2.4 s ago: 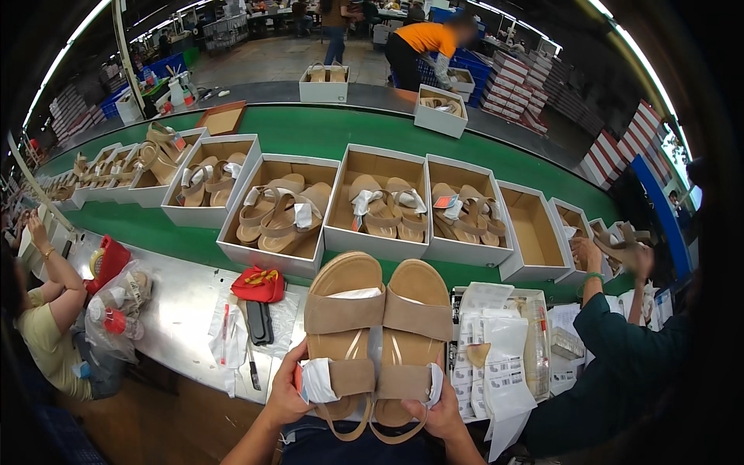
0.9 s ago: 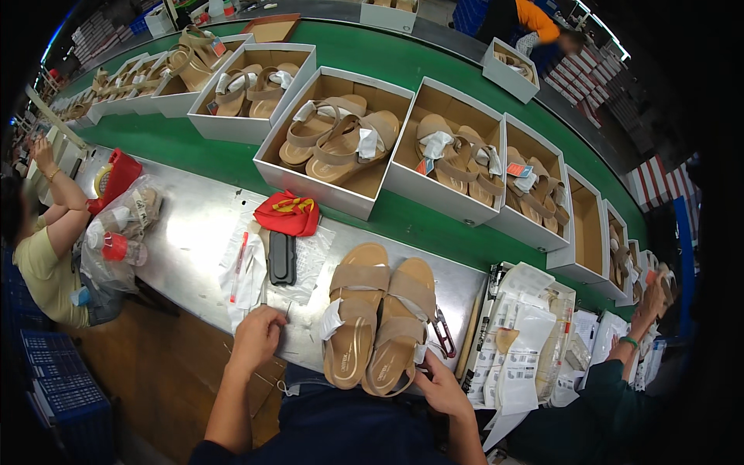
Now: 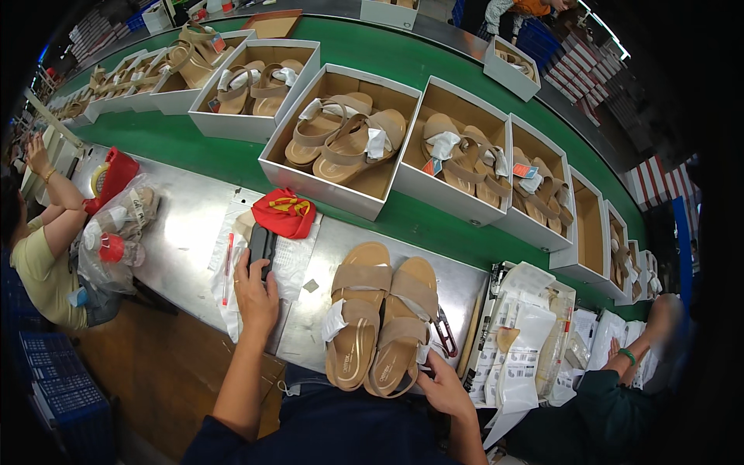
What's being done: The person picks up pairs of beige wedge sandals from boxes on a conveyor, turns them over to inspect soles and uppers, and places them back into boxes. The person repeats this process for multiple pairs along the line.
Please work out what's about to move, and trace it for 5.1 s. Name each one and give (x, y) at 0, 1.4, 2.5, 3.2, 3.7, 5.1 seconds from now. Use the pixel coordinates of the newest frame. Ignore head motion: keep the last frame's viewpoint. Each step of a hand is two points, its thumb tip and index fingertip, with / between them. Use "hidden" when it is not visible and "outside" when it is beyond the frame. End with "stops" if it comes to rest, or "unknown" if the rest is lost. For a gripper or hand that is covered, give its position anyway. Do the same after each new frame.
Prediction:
beige wedge sandal, left foot: (356, 314) (356, 314) (356, 314) (356, 314) (417, 282) (362, 300)
beige wedge sandal, right foot: (403, 325) (395, 322) (384, 320) (380, 320) (491, 300) (423, 322)
black phone case: (262, 248) (234, 237) stops
left hand: (271, 277)/(267, 263) (302, 254)/(300, 249) (399, 248)/(396, 244) (303, 271)/(303, 278) (339, 287)/(372, 242) (321, 291)/(346, 290)
right hand: (411, 370)/(415, 342) (396, 344)/(398, 336) (384, 345)/(387, 332) (376, 345)/(384, 332) (460, 367)/(477, 337) (401, 366)/(418, 339)

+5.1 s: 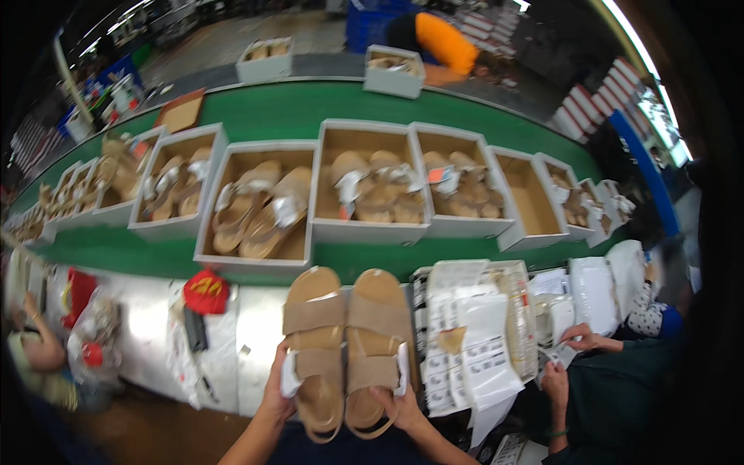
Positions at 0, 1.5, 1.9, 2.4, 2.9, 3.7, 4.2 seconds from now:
beige wedge sandal, left foot: (315, 346) (528, 168) (514, 194) (484, 157) (494, 158) (322, 67) (305, 53)
beige wedge sandal, right foot: (377, 346) (542, 170) (533, 199) (503, 160) (511, 158) (337, 69) (325, 53)
white shoe box: (527, 200) (527, 200) (527, 200) (495, 158) (501, 161) (324, 73) (314, 60)
left hand: (277, 350)/(300, 341) (313, 345)/(307, 324) (323, 354)/(315, 330) (329, 359)/(320, 334) (334, 355)/(326, 329) (346, 361)/(334, 334) (340, 362)/(331, 334)
right hand: (369, 390)/(377, 362) (521, 182)/(541, 175) (531, 232)/(531, 244) (497, 199)/(489, 204) (511, 196)/(503, 198) (336, 90)/(328, 95) (375, 102)/(377, 101)

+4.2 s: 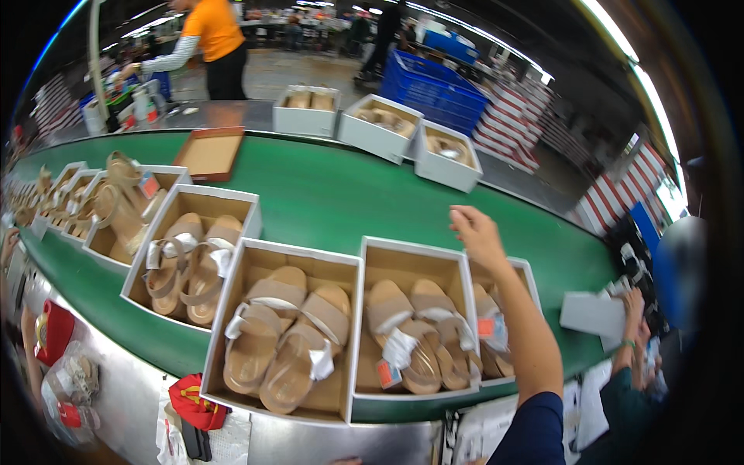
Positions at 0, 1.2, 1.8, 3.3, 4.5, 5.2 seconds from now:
beige wedge sandal with orange tag, left foot: (491, 331) (326, 464) outside outside (312, 439) (310, 459)
right hand: (453, 213)/(450, 208) outside outside outside outside outside

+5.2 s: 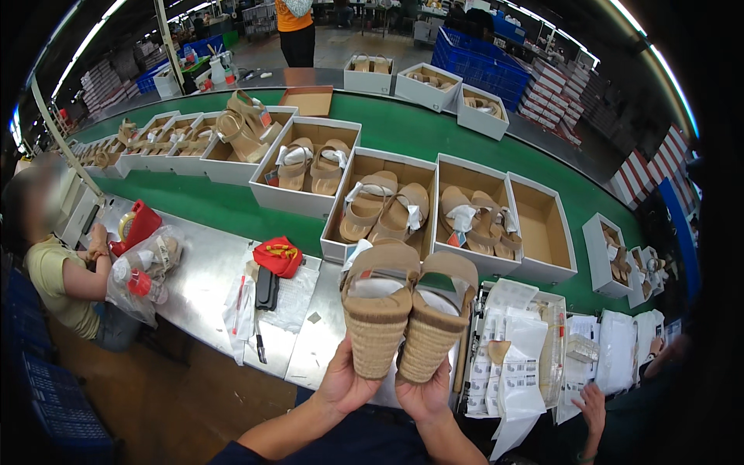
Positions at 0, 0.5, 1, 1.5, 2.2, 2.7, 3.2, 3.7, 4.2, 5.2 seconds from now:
beige wedge sandal with orange tag, left foot: (377, 308) (327, 306) (349, 289) (341, 314) (310, 324) (311, 368) (320, 369) (319, 372) (313, 344) (337, 319)
beige wedge sandal, right foot: (435, 316) (346, 315) stops
tan crepe rubber eraser: (498, 351) (497, 345) (473, 329) (388, 329) (394, 336) (362, 359) (365, 350) (374, 306) (371, 351) (433, 351)
left hand: (342, 332)/(371, 319) (314, 347)/(310, 317) (344, 311)/(323, 267) (355, 336)/(331, 287) (327, 336)/(299, 291) (319, 348)/(310, 314) (329, 351)/(321, 315) (328, 359)/(324, 322) (329, 367)/(311, 309) (333, 363)/(313, 338)
right hand: (448, 345)/(420, 325) (470, 349)/(480, 339) (463, 326)/(466, 316) (368, 323)/(375, 308) (377, 330)/(386, 314) (339, 358)/(346, 343) (343, 347)/(354, 335) (360, 302)/(371, 288) (363, 344)/(369, 326) (399, 375)/(413, 347)

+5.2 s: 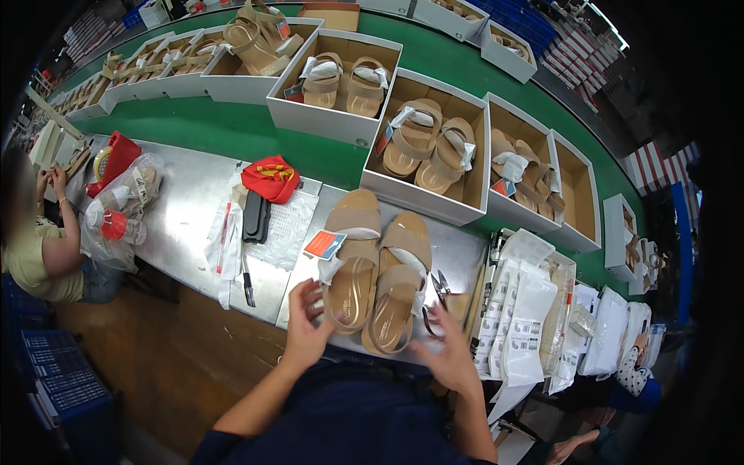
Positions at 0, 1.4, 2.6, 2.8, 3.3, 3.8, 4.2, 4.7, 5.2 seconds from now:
beige wedge sandal with orange tag, left foot: (350, 260) (351, 257) (355, 243) (348, 242) (343, 230) (394, 229) (373, 245) (375, 239) (393, 236)
beige wedge sandal, right foot: (398, 282) (444, 272) (457, 261) (440, 263) (365, 235) stops
left hand: (344, 314)/(320, 282) (312, 286)/(334, 273) (328, 297)/(302, 274) (325, 294)/(296, 259) (310, 274)/(342, 252) (342, 324)/(353, 295) (348, 320)/(353, 289) (360, 338)/(357, 285) (387, 352)/(395, 320)
right hand: (417, 332)/(435, 300) (463, 310)/(432, 295) (442, 325)/(490, 305) (432, 317)/(471, 280) (447, 295)/(462, 240) (420, 282)/(456, 223) (402, 292)/(436, 240) (403, 288)/(430, 242) (420, 300)/(433, 240)

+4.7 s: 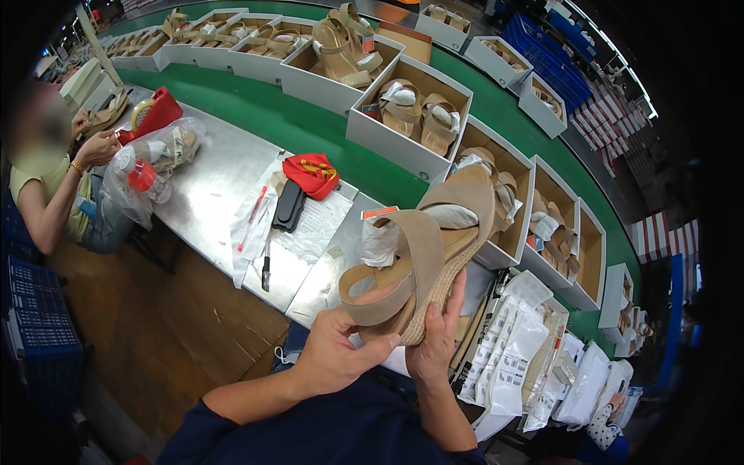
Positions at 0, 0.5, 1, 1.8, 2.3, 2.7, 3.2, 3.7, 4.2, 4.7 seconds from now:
beige wedge sandal with orange tag, left foot: (424, 256) (436, 257) (483, 268) (479, 271) (483, 270) (482, 271) (537, 265) (612, 266) stops
beige wedge sandal, right foot: (408, 250) (408, 250) (408, 250) (408, 250) (408, 250) (408, 250) (408, 250) (408, 250) (423, 280) (544, 209)
left hand: (396, 340)/(400, 293) (413, 357)/(426, 329) (326, 239)/(326, 223) (334, 234)/(335, 234) (407, 328)/(412, 317) (406, 315)/(404, 297) (369, 309)/(359, 282) (403, 316)/(364, 272) (369, 303)/(343, 257) (362, 257)/(334, 213)
right hand: (433, 303)/(459, 268) (449, 316)/(460, 267) (485, 320)/(505, 287) (449, 312)/(492, 290) (449, 312)/(495, 292) (439, 320)/(491, 303) (538, 300)/(553, 286) (608, 289)/(611, 293) (435, 239)/(428, 219) (536, 247)/(542, 240)

